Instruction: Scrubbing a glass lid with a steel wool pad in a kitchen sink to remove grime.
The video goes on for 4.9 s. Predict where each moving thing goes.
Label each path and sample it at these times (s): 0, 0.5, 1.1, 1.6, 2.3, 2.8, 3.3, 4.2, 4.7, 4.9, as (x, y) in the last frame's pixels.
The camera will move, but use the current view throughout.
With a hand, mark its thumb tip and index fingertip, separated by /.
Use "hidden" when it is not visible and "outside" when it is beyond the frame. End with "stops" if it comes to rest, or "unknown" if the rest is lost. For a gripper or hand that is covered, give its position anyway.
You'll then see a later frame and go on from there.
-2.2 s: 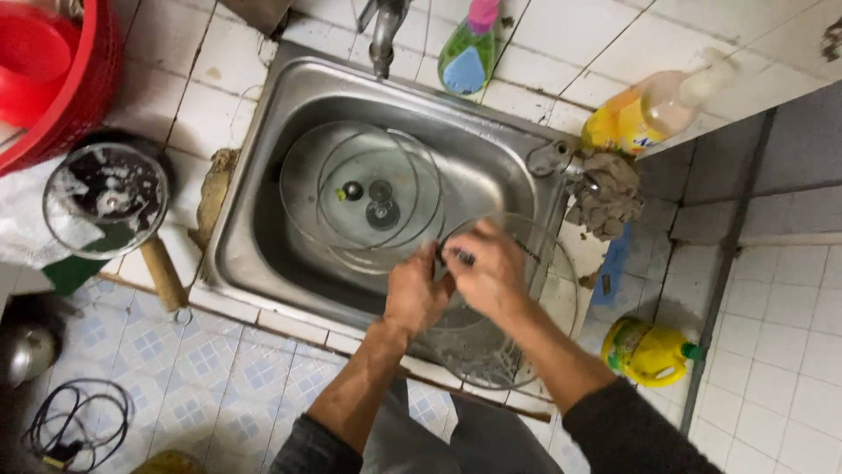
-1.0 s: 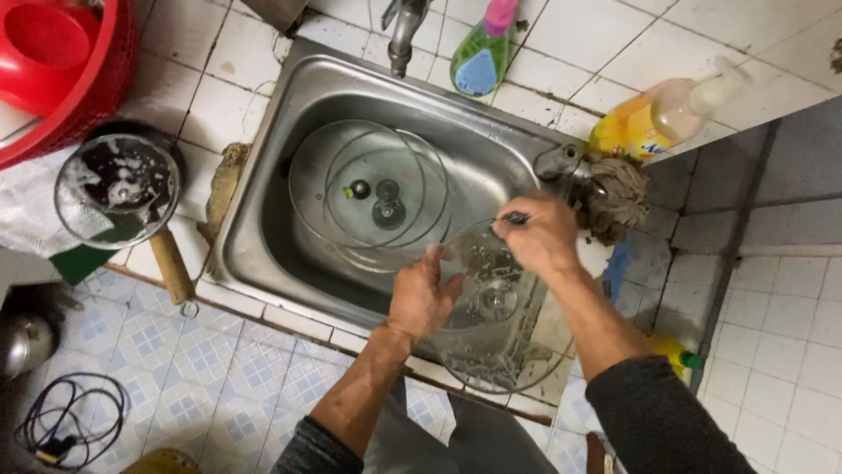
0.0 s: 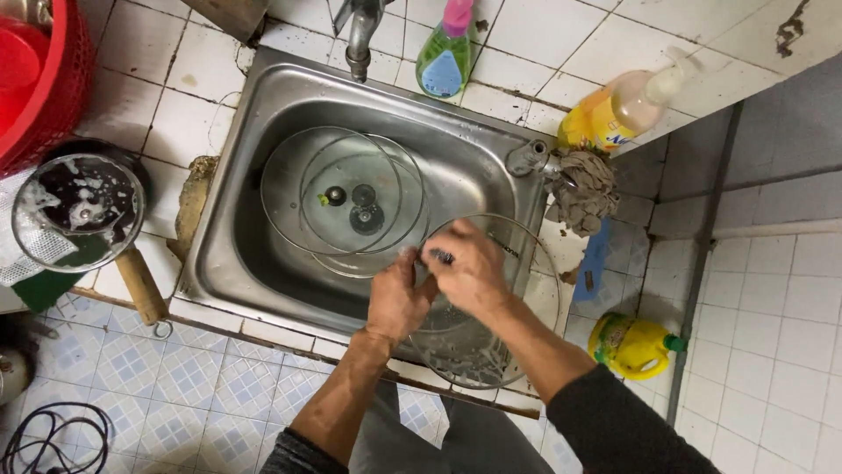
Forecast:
steel wool pad: (442, 257) (542, 260) (546, 257) (546, 246) (527, 218) (530, 224) (545, 261) (543, 234) (525, 225) (491, 226)
left hand: (441, 275)/(428, 261) (436, 288)/(413, 265) (441, 266)/(432, 245) (450, 273)/(430, 256) stops
right hand: (426, 257)/(430, 256) (534, 255)/(539, 248) (536, 260)/(536, 251) (535, 244)/(537, 237) (509, 226)/(512, 221) (517, 217)/(515, 217) (532, 251)/(536, 254) (517, 235)/(530, 233) (503, 223)/(514, 224) (471, 223)/(477, 226)

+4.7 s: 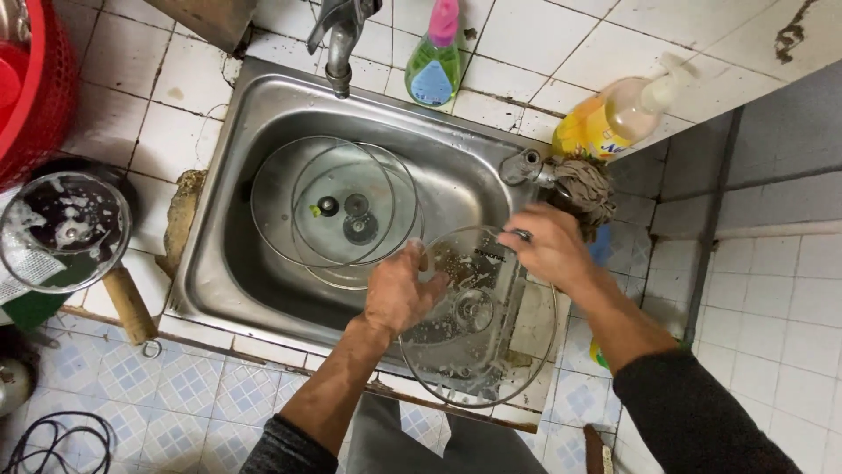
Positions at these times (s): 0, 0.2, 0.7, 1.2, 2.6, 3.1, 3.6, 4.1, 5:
steel wool pad: (520, 237) (485, 238) (483, 235) (476, 239) (508, 269) (470, 244) (462, 247) (489, 260) (538, 282)
right hand: (496, 235)/(508, 235) (464, 235)/(471, 239) (465, 236)/(475, 237) (456, 241)/(469, 241) (499, 262)/(506, 258) (469, 238)/(466, 246) (466, 246)/(464, 258) (453, 253)/(453, 260) (538, 277)/(540, 280)

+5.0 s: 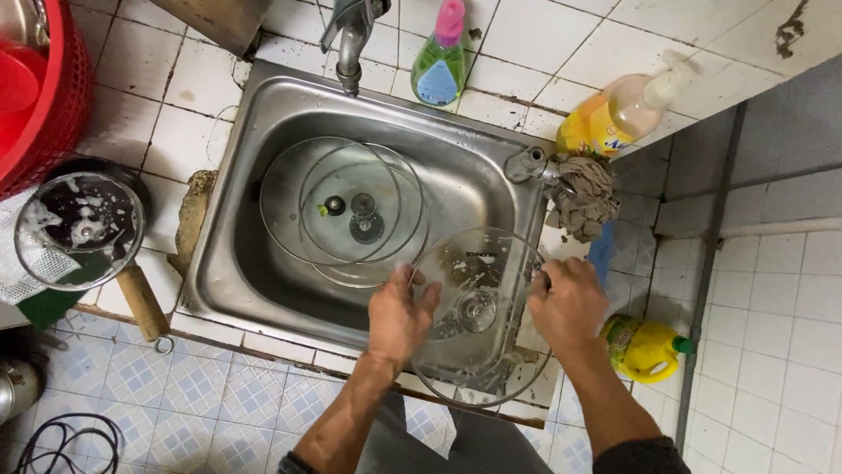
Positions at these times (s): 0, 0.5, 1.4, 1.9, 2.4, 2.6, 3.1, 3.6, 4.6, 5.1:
steel wool pad: (542, 280) (538, 284) (471, 304) (530, 279) (477, 266) (456, 260) hidden hidden hidden (463, 246)
left hand: (442, 290)/(425, 286) (436, 318)/(407, 290) (443, 276)/(425, 277) (434, 279)/(424, 282) (435, 292)/(420, 282) (444, 299)/(425, 282) (446, 294)/(431, 281) (445, 291)/(431, 282) (440, 289)/(428, 283) (437, 290)/(425, 283)
right hand: (542, 275)/(544, 278) (534, 272)/(538, 276) (453, 324)/(455, 325) (515, 271)/(519, 271) (427, 269)/(428, 275) (462, 248)/(461, 254) (444, 267)/(441, 267) (439, 265)/(442, 271) (435, 265)/(436, 271) (450, 240)/(451, 244)

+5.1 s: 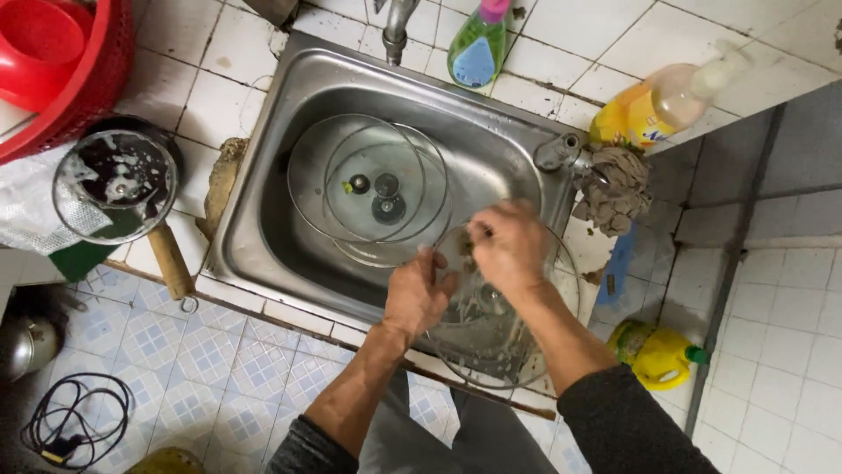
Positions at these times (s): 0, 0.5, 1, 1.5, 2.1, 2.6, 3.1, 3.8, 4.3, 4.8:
large glass lid with metal rim: (501, 302) (500, 299) (498, 299) (486, 303) (490, 304) (490, 306) (490, 303) (496, 304) (520, 307) (540, 299)
steel wool pad: (484, 233) (513, 239) (543, 245) (519, 245) (505, 279) (492, 307) hidden hidden hidden (601, 274)
left hand: (455, 276)/(443, 268) (451, 280)/(440, 272) (448, 289)/(434, 286) (456, 274)/(442, 257) (452, 264)/(441, 262) (450, 265)/(440, 265) (443, 262)/(435, 266) (444, 268)/(437, 275) (466, 262)/(467, 258) (458, 279)/(442, 268)
right hand: (471, 227)/(473, 231) (454, 245)/(454, 246) (521, 241)/(530, 231) (513, 234)/(519, 237) (524, 244)/(530, 247) (486, 313)/(485, 305) (509, 288)/(510, 285) (465, 364)/(464, 351) (517, 374)/(511, 370) (576, 293)/(558, 285)

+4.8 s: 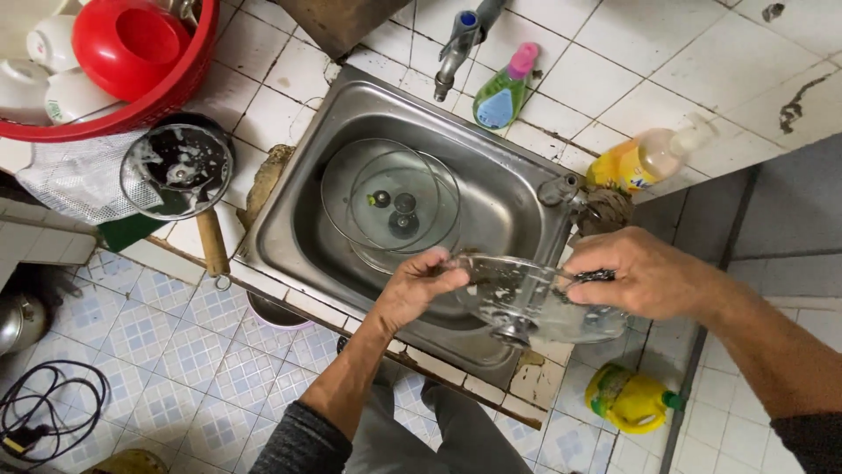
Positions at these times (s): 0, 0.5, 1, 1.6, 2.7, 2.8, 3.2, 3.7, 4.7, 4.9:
large glass lid with metal rim: (539, 299) (496, 283) (460, 253) (456, 248) (450, 255) (449, 254) (451, 254) (456, 247) (444, 247) (448, 247)
steel wool pad: (592, 280) (541, 216) (504, 246) (455, 227) (481, 200) (477, 204) (465, 213) (489, 216) (499, 213) (500, 213)
left hand: (470, 277)/(457, 266) (442, 252)/(444, 267) (430, 241)/(433, 249) (443, 249)/(442, 235) (452, 252)/(423, 253) (448, 252)/(422, 253) (451, 254)/(423, 254) (459, 256)/(433, 243) (446, 250)/(410, 246) (449, 257)/(418, 249)
right hand: (571, 295)/(556, 288) (522, 235)/(512, 222) (492, 249)/(498, 235) (437, 234)/(437, 228) (468, 203)/(470, 198) (442, 217)/(441, 217) (450, 216)/(450, 214) (471, 223)/(478, 216) (484, 204)/(489, 195) (479, 210)/(485, 201)

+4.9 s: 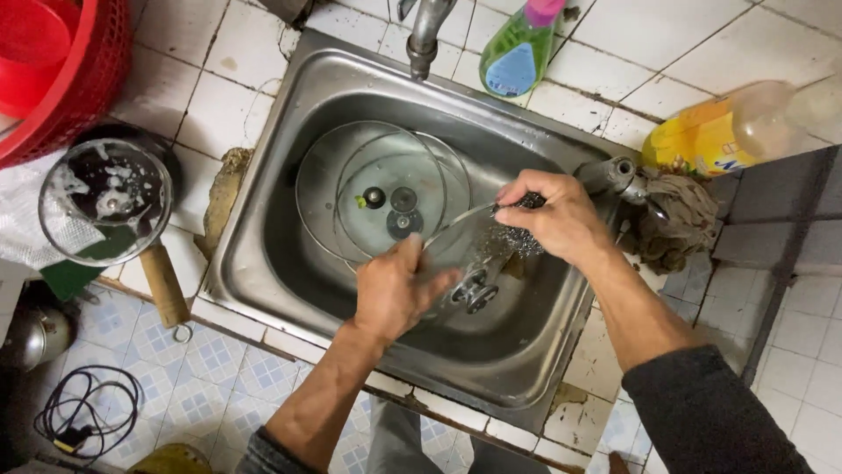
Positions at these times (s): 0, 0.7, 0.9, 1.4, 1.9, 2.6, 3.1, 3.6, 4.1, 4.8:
steel wool pad: (522, 224) (500, 211) (522, 220) (509, 226) (462, 223) (469, 232) (507, 226) (517, 226) (521, 233) (495, 235)
left hand: (458, 277)/(419, 270) (454, 266)/(408, 265) (458, 277)/(409, 275) (453, 260)/(407, 259) (449, 257)/(409, 256) (454, 263)/(413, 257) (450, 261)/(405, 266) (437, 273)/(395, 282) (441, 259)/(402, 267) (450, 257)/(414, 264)
right hand: (494, 220)/(501, 208) (469, 222)/(470, 209) (501, 209)/(504, 193) (498, 217)/(497, 203) (436, 221)/(438, 222) (448, 247)/(441, 231) (492, 221)/(486, 203) (498, 209)/(489, 195) (501, 218)/(493, 206) (480, 225)/(467, 210)

